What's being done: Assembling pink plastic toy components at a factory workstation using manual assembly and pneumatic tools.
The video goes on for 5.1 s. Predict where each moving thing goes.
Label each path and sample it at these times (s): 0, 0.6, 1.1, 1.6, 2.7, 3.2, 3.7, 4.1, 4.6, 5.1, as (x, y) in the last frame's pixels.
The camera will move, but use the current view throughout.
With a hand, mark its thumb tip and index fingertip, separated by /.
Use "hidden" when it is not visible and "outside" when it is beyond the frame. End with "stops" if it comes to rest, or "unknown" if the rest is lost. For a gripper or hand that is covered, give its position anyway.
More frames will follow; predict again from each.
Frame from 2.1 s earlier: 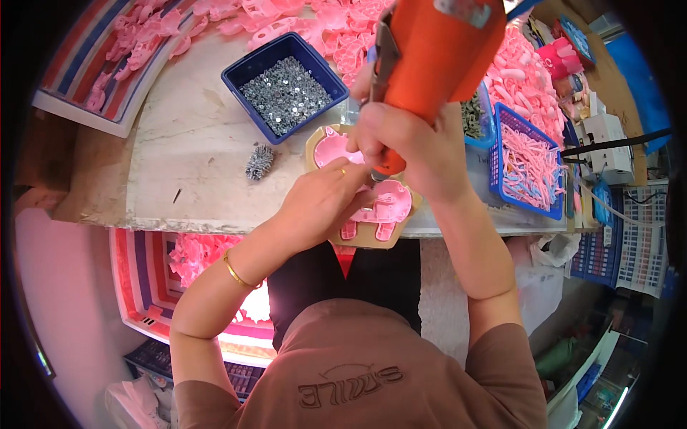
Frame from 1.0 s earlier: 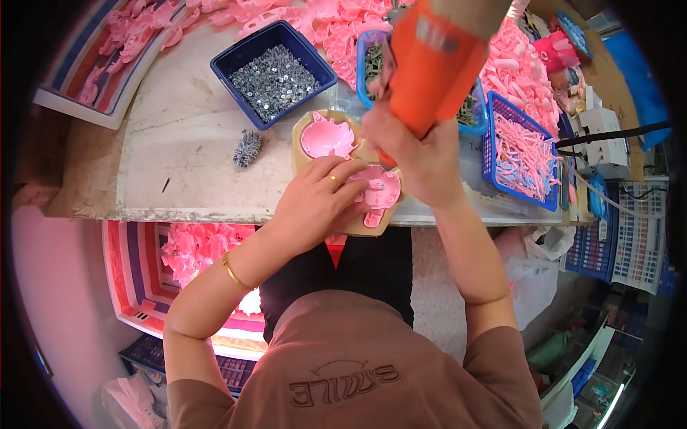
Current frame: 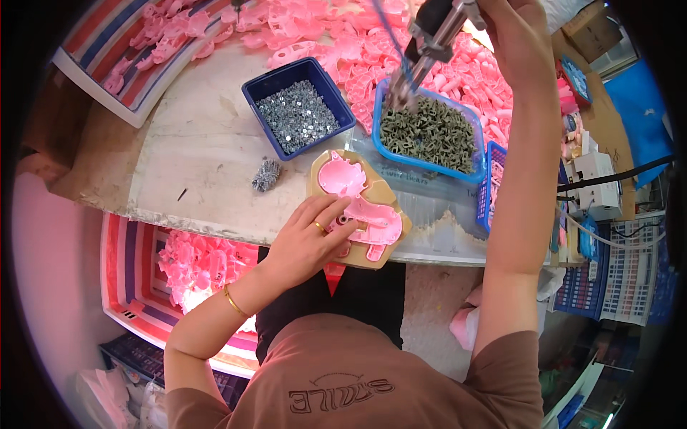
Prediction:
black pneumatic screwdriver with blue hose: (435, 27) (451, 120) (445, 122) (466, 96) (427, 36) stops
pink toy leg piece: hidden hidden hidden hidden (466, 85) (430, 205) (350, 233) (341, 228) (346, 236) (346, 236)
pink toy leg piece: hidden hidden hidden hidden hidden hidden hidden (390, 230) (383, 247) (383, 247)
left hand: (342, 246)/(356, 223) (346, 246)/(362, 220) (348, 246)/(365, 217) (344, 245)/(358, 223) (297, 275)/(309, 243) (402, 242)/(423, 221) (337, 270)/(341, 252) (341, 261)/(341, 241) (330, 258)/(337, 239) (335, 259)/(342, 240)
right hand: outside (423, 105)/(425, 59) (399, 107)/(400, 74) (441, 84)/(451, 60) (458, 88)/(457, 82) (431, 173)/(421, 180) (431, 71)/(444, 62) (398, 229)/(392, 208) (373, 78)/(371, 67) (419, 43)/(420, 38)

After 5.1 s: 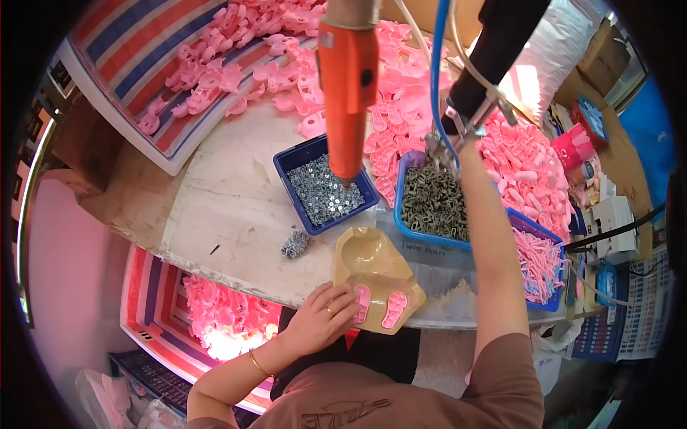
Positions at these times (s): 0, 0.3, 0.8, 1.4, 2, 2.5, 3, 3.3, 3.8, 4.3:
pink toy animal body shell: hidden (462, 194) (369, 285) (365, 282) (369, 277) stops
small olive-green plastic clip: hidden hidden hidden hidden (423, 206) (373, 291) (393, 288) (395, 293) (385, 288) (377, 291)
thin pink plastic lever: hidden hidden hidden hidden hidden hidden hidden (505, 240) (493, 242) (390, 294)
left hand: (347, 323)/(353, 307) (347, 326)/(355, 313) (344, 339)/(357, 331) (351, 331)/(362, 319) (354, 333)/(368, 324) (367, 320)/(383, 305) (385, 298)/(398, 283) (389, 300)/(398, 285) (382, 288)/(384, 283) (372, 274)/(372, 280)
right hand: (422, 107)/(422, 100) (475, 180)/(471, 172) (382, 276)/(375, 266) (391, 312)/(390, 283) (423, 206)/(425, 201) (437, 221)/(434, 225) (474, 251)/(471, 249) (504, 239)/(505, 235) (500, 244)/(498, 239) (401, 300)/(397, 292)

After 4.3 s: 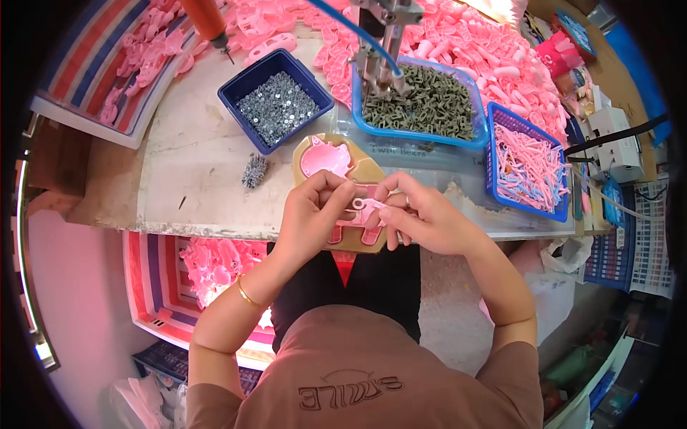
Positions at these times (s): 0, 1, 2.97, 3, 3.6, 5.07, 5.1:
orange electric screwdriver: (204, 16) (204, 16) (204, 16) (204, 16) (204, 16) (300, 14) (298, 14)
pink toy animal body shell: (346, 188) (346, 188) (343, 196) (344, 196) (344, 195) (333, 195) (333, 195)
small olive-green plastic clip: (357, 203) (349, 213) hidden hidden hidden (334, 204) (334, 204)
thin pink plastic lever: (372, 205) (359, 212) (353, 205) (354, 205) (352, 202) (330, 205) (330, 205)
left hand: (349, 184)/(352, 192) (347, 195)/(350, 201) (332, 234)/(334, 212) (332, 234)/(333, 211) (333, 232)/(334, 211) (284, 131)/(281, 120) (286, 133)/(282, 122)
right hand: (385, 211)/(380, 202) (362, 218)/(360, 203) (376, 214)/(379, 205) (374, 215)/(376, 205) (369, 210)/(374, 203) (248, 49)/(278, 15) (247, 51)/(277, 17)

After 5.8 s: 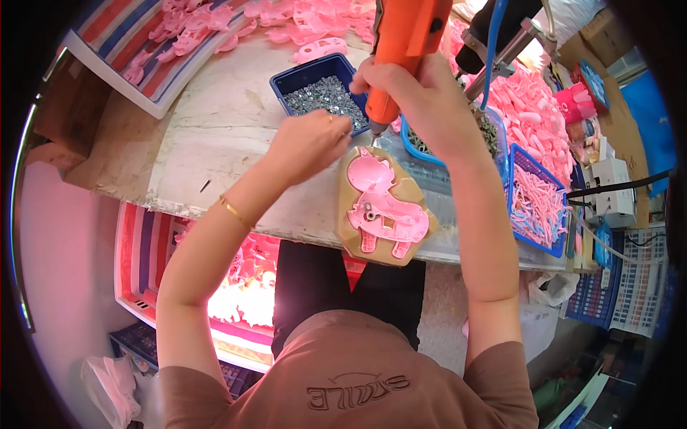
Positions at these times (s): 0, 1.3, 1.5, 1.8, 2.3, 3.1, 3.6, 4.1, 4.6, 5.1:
orange electric screwdriver: (406, 43) (487, 153) (488, 161) (483, 155) (250, 16) stops
black pneumatic screwdriver with blue hose: (496, 27) (496, 27) (496, 27) (496, 27) (496, 27) (486, 105) (471, 110) (467, 30) outside outside
pink toy animal body shell: (384, 206) (393, 211) (393, 212) (394, 211) (390, 210) (390, 213) (389, 213) (348, 247) hidden hidden
pink toy leg piece: (400, 249) (400, 249) (400, 249) (400, 249) (400, 249) (400, 249) (400, 249) (358, 293) hidden hidden
pink toy leg piece: hidden hidden hidden hidden hidden hidden hidden hidden (472, 86) (441, 167)
left hand: (340, 139)/(336, 135) (390, 237)/(394, 220) (390, 236)/(394, 220) (390, 236)/(394, 219) (377, 238)/(385, 219) (374, 245)/(385, 217) (377, 242)/(385, 218) (313, 277)/(308, 266) (269, 274)/(272, 243) (431, 220)/(453, 192)
right hand: (365, 68)/(365, 67) (431, 171)/(436, 162) (430, 179)/(437, 178) (429, 175)/(438, 169) (531, 78)/(502, 39) (481, 71)/outside (418, 120)/(446, 56) (521, 16)/(510, 14) (473, 90)/(470, 79) (455, 191)/(438, 174)

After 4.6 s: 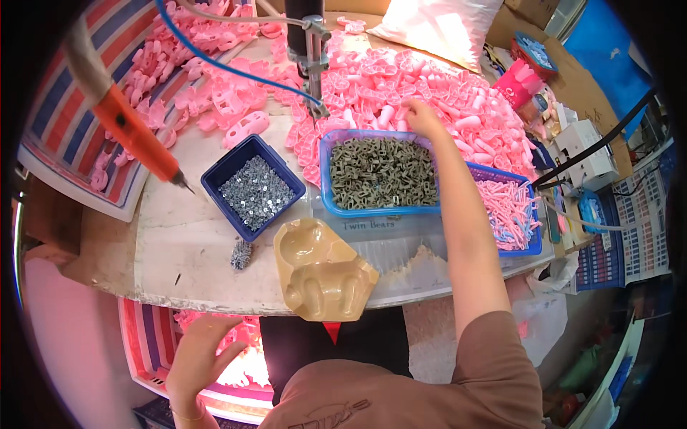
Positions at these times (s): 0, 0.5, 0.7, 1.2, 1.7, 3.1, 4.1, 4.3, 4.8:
pink toy leg piece: (406, 109) (365, 221) (358, 250) (338, 293) (339, 284) (313, 295) stops
pink toy leg piece: hidden hidden hidden hidden (353, 239) (349, 294) stops
pink toy animal body shell: hidden hidden hidden hidden hidden hidden (187, 161) (187, 176) (181, 199)
left hand: (241, 346)/(236, 321) (372, 273)/(382, 242) (362, 283)/(372, 259) (337, 322)/(346, 308) (343, 315)/(351, 295) (183, 202)/(187, 197) (201, 195)/(191, 181) (202, 221)/(194, 199) (191, 247)/(177, 220)
right hand: (406, 114)/(401, 104) (389, 238)/(370, 225) (388, 187)/(372, 184) (370, 99)/(382, 100) (369, 232)/(355, 218) (334, 266)/(325, 256) (289, 288)/(275, 274) (191, 199)/(172, 139) (175, 146)/(180, 102)

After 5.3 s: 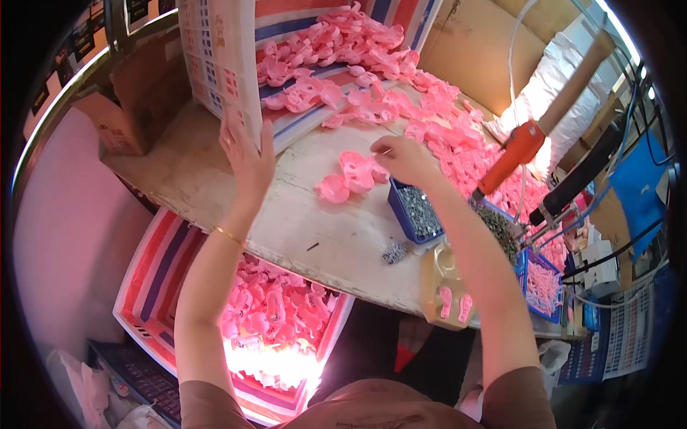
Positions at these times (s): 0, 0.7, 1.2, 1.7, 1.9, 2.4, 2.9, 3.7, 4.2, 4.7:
pink toy animal body shell: (354, 110) (355, 114) (343, 132) (368, 159) (353, 152) (361, 156) stops
white crate with striped lining: (301, 59) (297, 47) (287, 55) (291, 52) (291, 53) (310, 60) stops
left hand: (271, 129)/(243, 107) (250, 98)/(237, 93) (245, 98)/(233, 95) (246, 89)/(234, 86) (250, 104)/(237, 97) (232, 179)/(213, 166) (225, 195)/(214, 184) (216, 201)/(204, 188) (221, 204)/(208, 191) (218, 212)/(204, 199)
right hand: (374, 159)/(372, 147) (330, 142)/(327, 134) (348, 146)/(351, 143) (357, 156)/(363, 153) (345, 177)/(354, 175) (386, 155)/(395, 135) (407, 76)/(415, 73) (429, 108)/(422, 107) (428, 115)/(422, 113) (462, 123)/(460, 122)

